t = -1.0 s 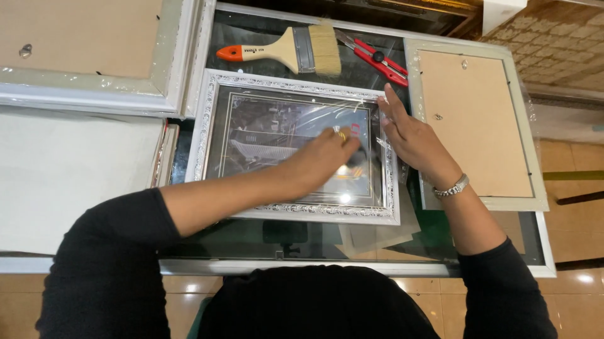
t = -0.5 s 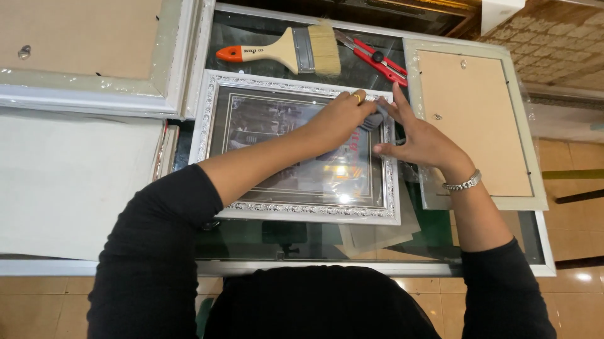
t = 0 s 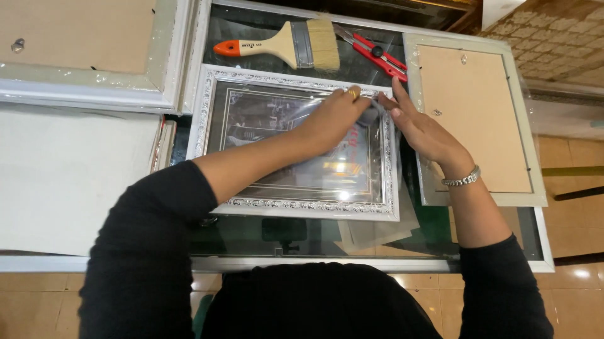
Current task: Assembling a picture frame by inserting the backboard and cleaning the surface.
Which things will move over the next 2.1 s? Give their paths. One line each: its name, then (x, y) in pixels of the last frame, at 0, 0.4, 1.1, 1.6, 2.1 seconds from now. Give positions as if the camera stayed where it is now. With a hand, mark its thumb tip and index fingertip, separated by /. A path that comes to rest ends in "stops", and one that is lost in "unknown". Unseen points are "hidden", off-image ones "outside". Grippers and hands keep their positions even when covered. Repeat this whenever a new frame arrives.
small grey cleaning cloth: (368, 115) (373, 169) (374, 150) (338, 102) (310, 172)
left hand: (355, 117)/(367, 106) (358, 160)/(376, 157) (363, 146)/(372, 140) (328, 108)/(337, 98) (294, 168)/(308, 161)
right hand: (394, 112)/(396, 80) (393, 113)/(394, 78) (393, 119)/(392, 79) (391, 121)/(387, 83) (392, 125)/(386, 87)

